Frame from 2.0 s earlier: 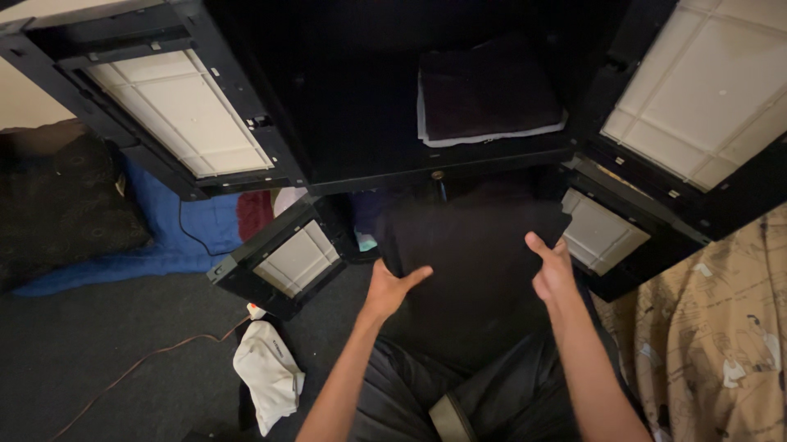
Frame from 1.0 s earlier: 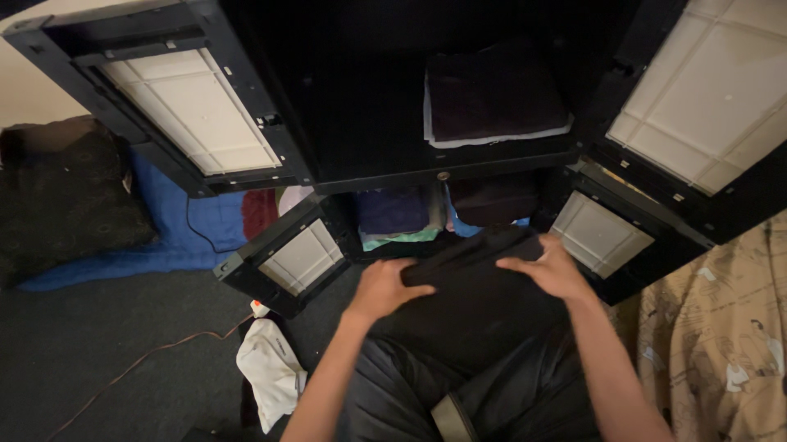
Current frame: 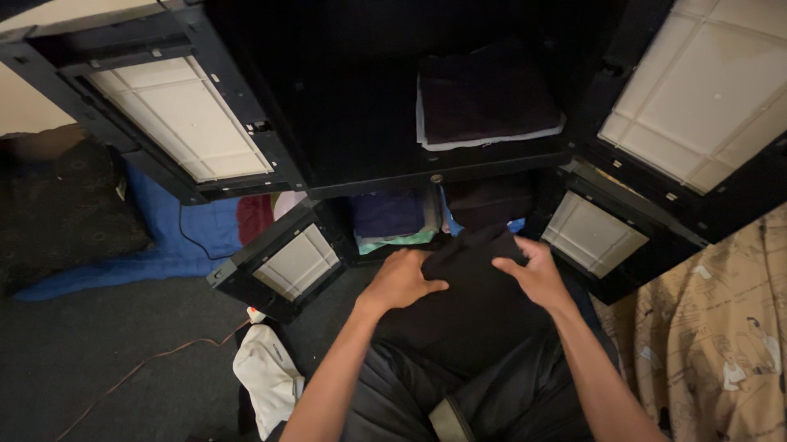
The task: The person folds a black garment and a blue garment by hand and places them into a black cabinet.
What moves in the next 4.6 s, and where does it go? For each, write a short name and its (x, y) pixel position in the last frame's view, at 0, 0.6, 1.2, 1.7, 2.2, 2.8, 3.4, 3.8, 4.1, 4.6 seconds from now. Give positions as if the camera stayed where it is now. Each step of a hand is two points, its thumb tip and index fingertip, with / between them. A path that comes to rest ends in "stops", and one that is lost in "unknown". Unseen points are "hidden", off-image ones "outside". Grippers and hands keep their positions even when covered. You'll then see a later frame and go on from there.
folded navy-black garment: (467, 292) (464, 299) (461, 297) (459, 299) (482, 317) (476, 287) (431, 279) (434, 290) (425, 291) (432, 293)
left hand: (444, 288)/(440, 265) (441, 290)/(437, 268) (436, 286)/(431, 261) (430, 281)/(426, 258) (428, 314)/(460, 284) (408, 303)/(431, 267) (405, 280)/(425, 268) (416, 277)/(424, 252) (394, 279)/(407, 258) (409, 282)/(428, 262)
right hand: (494, 261)/(492, 249) (483, 285)/(482, 277) (481, 290)/(479, 275) (496, 308)/(495, 289) (519, 258)/(489, 281) (527, 294)/(521, 269) (417, 317)/(407, 279) (392, 285)/(395, 236) (404, 344)/(403, 285) (422, 277)/(429, 235)

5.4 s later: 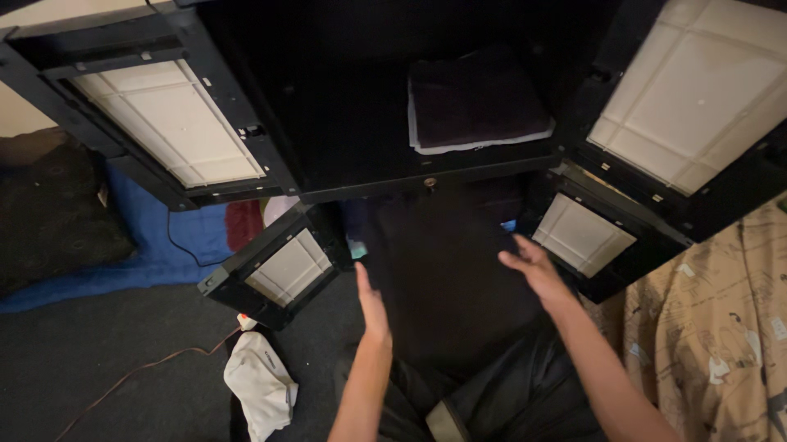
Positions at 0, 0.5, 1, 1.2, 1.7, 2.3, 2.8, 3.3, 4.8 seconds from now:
folded navy-black garment: (449, 276) (482, 267) (494, 260) (479, 235) (459, 136) (463, 97) (474, 99) stops
left hand: (369, 265)/(397, 265) (431, 285)/(419, 253) (429, 277)/(418, 240) (425, 240)/(411, 201) (408, 140)/(388, 110) (427, 109)/(394, 89) (436, 113)/(405, 95) (474, 121)/(467, 88) (468, 128)/(441, 98)
right hand: (500, 256)/(507, 238) (533, 250)/(527, 236) (561, 250)/(553, 218) (556, 225)/(551, 183) (532, 124)/(520, 91) (519, 99)/(518, 66) (521, 97)/(533, 70) (480, 116)/(478, 91) (509, 99)/(515, 82)

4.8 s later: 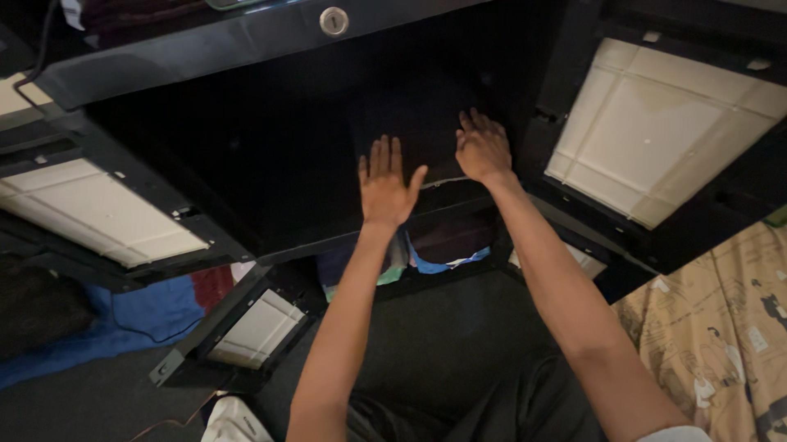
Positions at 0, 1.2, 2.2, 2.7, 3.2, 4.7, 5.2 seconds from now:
folded charcoal-black garment: hidden hidden outside outside outside outside (391, 355)
left hand: (424, 166)/(393, 138) (381, 180)/(360, 161) outside outside outside outside (311, 363)/(305, 339)
right hand: (461, 131)/(465, 113) (463, 134)/(466, 117) outside outside outside (386, 419)/(388, 394) (504, 359)/(487, 356)

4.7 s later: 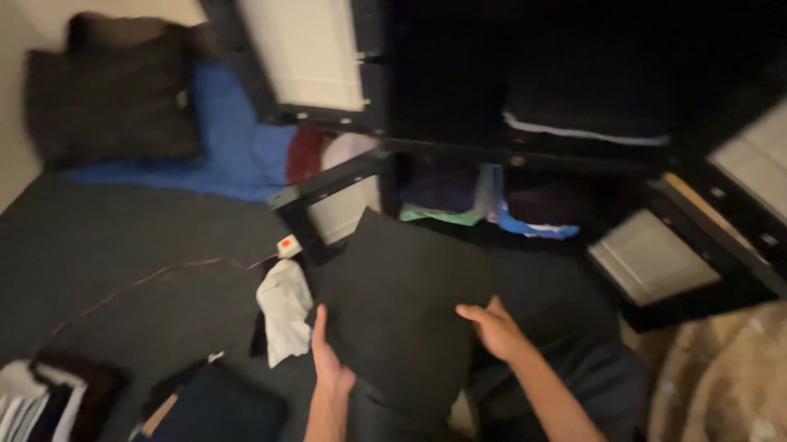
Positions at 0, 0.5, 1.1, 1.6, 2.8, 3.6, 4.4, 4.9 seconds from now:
folded charcoal-black garment: (400, 313) (491, 254) (512, 279) (518, 286) (523, 284) (516, 270) (517, 279) (502, 273)
left hand: (322, 309)/(346, 296) (435, 224)/(426, 208) (498, 238)/(485, 208) (505, 276)/(499, 233) (516, 259)/(518, 225) (487, 202)/(471, 196) (543, 217)/(526, 204) (515, 204)/(499, 200)
right hand: (462, 307)/(465, 291) (593, 302)/(574, 294) (556, 261)/(557, 244) (535, 253)/(536, 241) (547, 251)/(549, 242) (571, 238)/(573, 239) (522, 256)/(524, 252) (539, 283)/(536, 260)

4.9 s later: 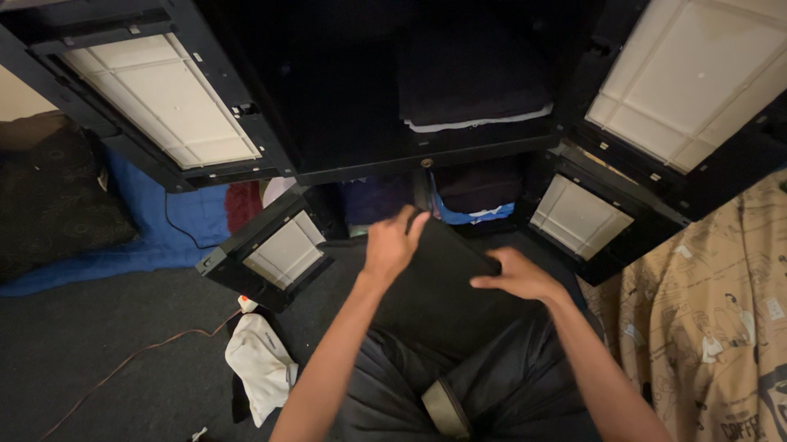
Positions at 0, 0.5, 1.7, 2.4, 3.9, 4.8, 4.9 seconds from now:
folded charcoal-black garment: (437, 282) (452, 287) (440, 283) (447, 287) (446, 281) (458, 291) (457, 292)
left hand: (427, 216)/(414, 215) (440, 267)/(425, 242) (386, 268)/(387, 250) (408, 270)/(408, 249) (426, 243)/(415, 226) (463, 260)/(450, 243) (460, 262)/(452, 243)
right hand: (472, 283)/(467, 260) (463, 253)/(459, 234) (482, 259)/(480, 245) (485, 259)/(484, 242) (488, 265)/(494, 248) (458, 255)/(462, 235) (462, 262)/(463, 230)

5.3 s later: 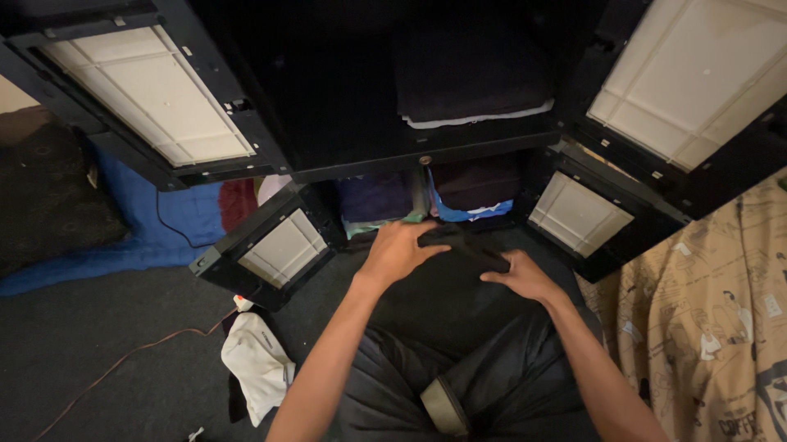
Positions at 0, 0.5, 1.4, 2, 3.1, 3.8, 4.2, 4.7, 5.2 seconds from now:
folded charcoal-black garment: (445, 285) (451, 291) (452, 289) (463, 273) (451, 269) (457, 279) (441, 275) (456, 283) (447, 278)
left hand: (447, 250)/(435, 226) (454, 256)/(450, 236) (456, 254)/(447, 230) (427, 231)/(419, 231) (400, 241)/(394, 235) (460, 242)/(437, 220) (435, 225)/(415, 209) (458, 242)/(441, 226) (442, 232)/(424, 216)
right hand: (483, 278)/(486, 268) (460, 268)/(462, 259) (458, 260)/(459, 252) (540, 229)/(532, 222) (492, 234)/(495, 222) (463, 244)/(463, 234) (484, 272)/(481, 261) (463, 255)/(463, 249) (485, 271)/(488, 266)

